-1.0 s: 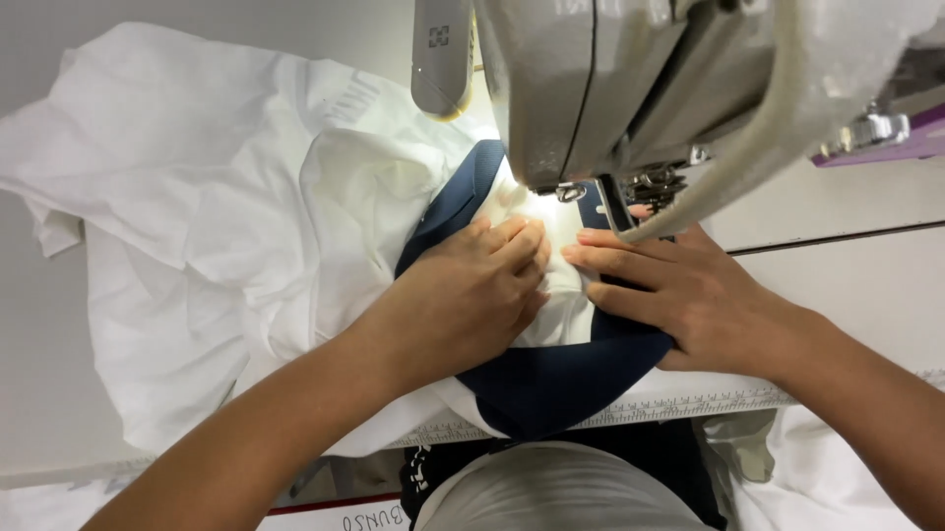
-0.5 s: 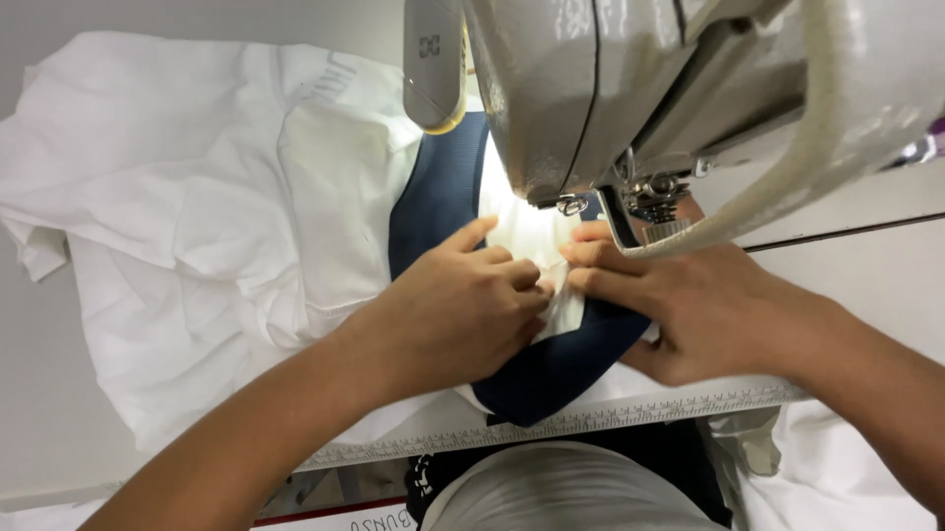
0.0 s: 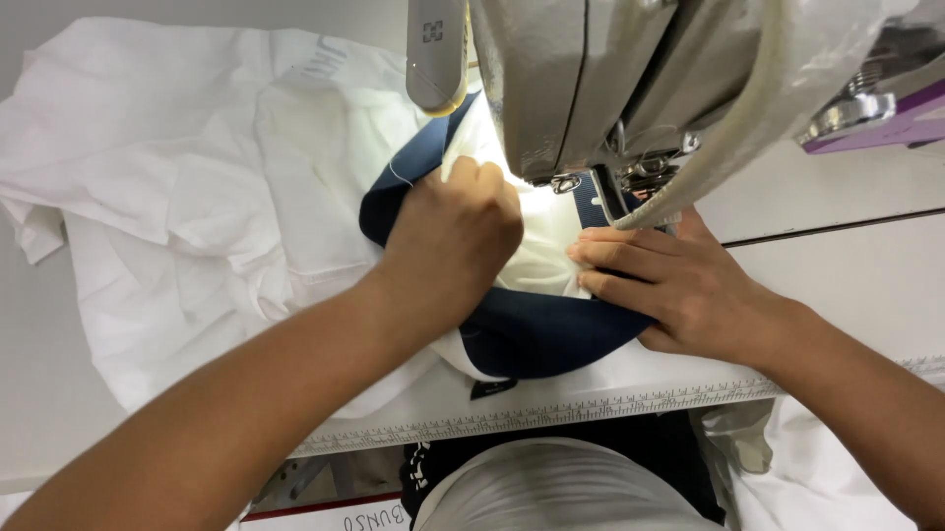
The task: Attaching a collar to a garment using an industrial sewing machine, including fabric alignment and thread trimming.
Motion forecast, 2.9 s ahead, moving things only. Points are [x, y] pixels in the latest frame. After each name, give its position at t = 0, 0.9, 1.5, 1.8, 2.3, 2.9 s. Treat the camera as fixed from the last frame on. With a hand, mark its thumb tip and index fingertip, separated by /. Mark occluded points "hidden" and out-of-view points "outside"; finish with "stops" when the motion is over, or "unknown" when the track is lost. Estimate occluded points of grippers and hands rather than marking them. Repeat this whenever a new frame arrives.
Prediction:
white shirt with navy collar: [313, 218] [309, 201] [309, 198] [303, 191] stops
left hand: [472, 214]/[486, 237] [517, 246]/[512, 228] [504, 231]/[482, 229] [504, 217]/[481, 233] [529, 238]/[520, 224] [521, 217]/[512, 207]
right hand: [630, 280]/[588, 281] [612, 274]/[565, 246] [607, 269]/[584, 244] [601, 260]/[576, 234] [602, 231]/[583, 232] [596, 222]/[573, 212]

